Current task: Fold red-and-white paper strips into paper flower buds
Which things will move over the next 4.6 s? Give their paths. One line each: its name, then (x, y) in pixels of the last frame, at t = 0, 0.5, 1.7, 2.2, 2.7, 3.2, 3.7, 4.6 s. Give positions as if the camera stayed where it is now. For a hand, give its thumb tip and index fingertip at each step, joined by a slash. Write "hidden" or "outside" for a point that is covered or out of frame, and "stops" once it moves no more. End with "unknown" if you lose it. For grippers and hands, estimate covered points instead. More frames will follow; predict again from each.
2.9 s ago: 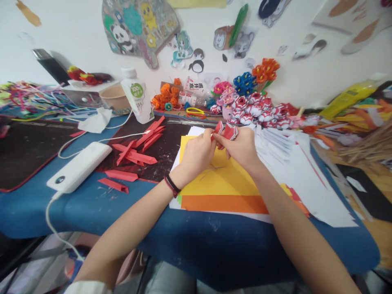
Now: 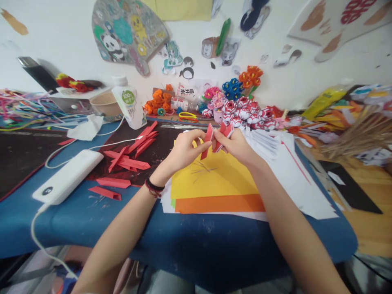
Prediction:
bunch of folded red-and-white paper strips: (216, 137) (219, 141) (221, 141) (223, 141) (223, 144) (213, 139) stops
left hand: (212, 143)/(208, 148) (216, 151)/(212, 154) (219, 151)/(215, 154) (230, 154)/(220, 157) (219, 157)/(213, 164) (220, 145)/(214, 148) (220, 147)/(213, 149) (219, 148)/(212, 150)
right hand: (212, 129)/(213, 145) (213, 123)/(211, 137) (214, 122)/(209, 132) (217, 121)/(209, 131) (238, 110)/(228, 122) (215, 126)/(211, 136) (218, 131)/(214, 140) (219, 131)/(217, 144)

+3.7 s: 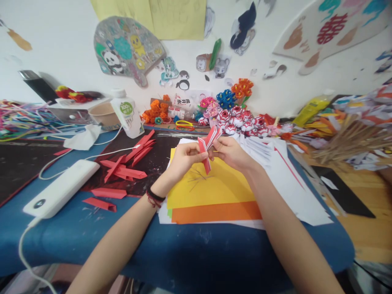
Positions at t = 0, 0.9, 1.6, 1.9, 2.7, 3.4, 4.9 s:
left hand: (214, 156)/(208, 158) (214, 158)/(207, 159) (210, 154)/(206, 158) (212, 154)/(206, 160) (211, 149)/(202, 153) (209, 148)/(199, 153) (209, 147)/(201, 150)
right hand: (212, 141)/(209, 149) (213, 141)/(212, 153) (207, 141)/(206, 150) (206, 142)/(205, 149) (210, 143)/(212, 155) (206, 145)/(205, 151) (206, 147)/(202, 145)

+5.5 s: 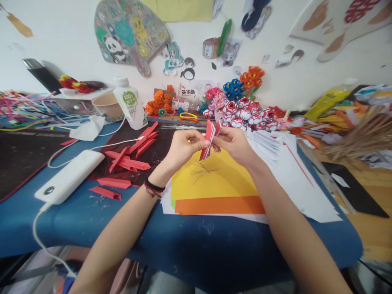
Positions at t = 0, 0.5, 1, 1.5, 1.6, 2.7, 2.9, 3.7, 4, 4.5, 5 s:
left hand: (217, 141)/(205, 144) (213, 136)/(203, 141) (216, 139)/(203, 144) (216, 138)/(204, 143) (216, 138)/(204, 142) (212, 135)/(205, 137) (216, 139)/(209, 142) (217, 139)/(209, 144) (219, 144)/(209, 145) (218, 144)/(209, 145) (210, 146)/(203, 146)
right hand: (209, 139)/(209, 139) (207, 136)/(210, 136) (207, 137)/(209, 136) (208, 136)/(210, 135) (208, 137)/(209, 135) (207, 136)/(209, 137) (209, 141)/(212, 141) (211, 140)/(216, 146) (212, 140)/(216, 148) (211, 142)/(212, 149) (207, 145)/(210, 125)

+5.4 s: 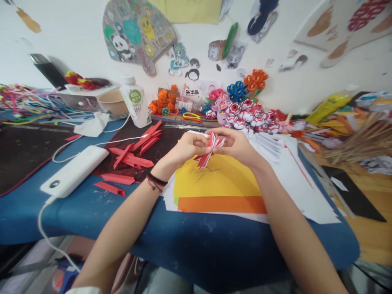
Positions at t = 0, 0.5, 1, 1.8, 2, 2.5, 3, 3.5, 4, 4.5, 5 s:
bunch of folded red-and-white paper strips: (210, 148) (210, 148) (211, 148) (218, 141) (218, 140) (220, 136) (220, 137) (221, 137) (221, 137) stops
left hand: (219, 154)/(209, 150) (216, 151)/(213, 151) (218, 153)/(216, 154) (224, 141)/(219, 154) (226, 146)/(218, 155) (216, 147)/(213, 147) (211, 148)/(210, 148) (208, 148)/(208, 147) (212, 149)/(211, 153) (210, 151)/(211, 154) (209, 152)/(211, 155)
right hand: (210, 152)/(207, 134) (210, 147)/(206, 141) (210, 145)/(206, 146) (216, 134)/(215, 138) (216, 133)/(217, 137) (216, 130)/(217, 131) (215, 132)/(217, 134) (219, 133)/(217, 135) (223, 136)/(215, 134) (222, 139)/(213, 135) (219, 140)/(213, 136)

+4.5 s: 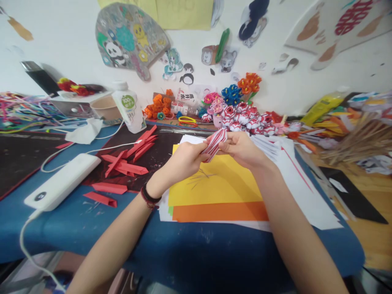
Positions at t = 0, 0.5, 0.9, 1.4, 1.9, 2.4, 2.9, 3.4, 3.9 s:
bunch of folded red-and-white paper strips: (214, 144) (214, 143) (214, 140) (214, 137) (209, 145) (206, 143) (208, 145) (206, 146) (203, 148)
left hand: (205, 155)/(206, 159) (204, 157)/(206, 160) (206, 154)/(204, 148) (198, 146)/(199, 150) (202, 149)/(203, 149) (204, 145)/(202, 143) (201, 147)/(200, 143) (205, 149)/(199, 150) (201, 147)/(198, 154)
right hand: (217, 144)/(207, 139) (213, 145)/(207, 141) (210, 141)/(208, 139) (208, 140)/(206, 138) (205, 145)/(213, 158) (207, 143)/(205, 146) (206, 145)/(205, 150) (207, 147)/(206, 154) (204, 147)/(201, 148)

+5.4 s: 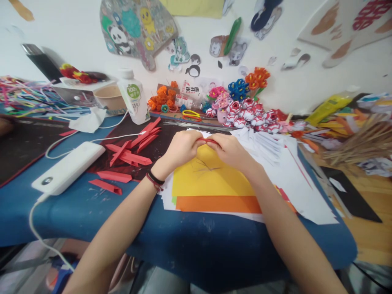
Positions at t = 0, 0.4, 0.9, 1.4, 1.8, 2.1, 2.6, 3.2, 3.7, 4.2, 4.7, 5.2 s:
bunch of folded red-and-white paper strips: (206, 141) (207, 141) (223, 130) (221, 131) (222, 131) (221, 131) (221, 132) (214, 132) (209, 131) (210, 130) stops
thin wire tie: hidden hidden hidden hidden hidden hidden (209, 166) (203, 138) (203, 139) (204, 136) stops
left hand: (202, 141)/(201, 145) (206, 141)/(204, 143) (207, 160)/(206, 162) (208, 157)/(206, 161) (209, 154)/(213, 155) (209, 150)/(209, 148) (207, 165)/(207, 167) (212, 140)/(210, 143) (214, 134)/(211, 141) (215, 135)/(209, 137) (217, 133)/(209, 133) (219, 134)/(212, 135)
right hand: (208, 143)/(205, 145) (211, 141)/(209, 146) (230, 131)/(227, 135) (228, 132)/(225, 135) (228, 132)/(225, 134) (228, 133)/(225, 136) (228, 133)/(225, 134) (220, 134)/(217, 137) (214, 133)/(209, 136) (216, 131)/(210, 132) (217, 131)/(213, 139) (219, 132)/(220, 145)

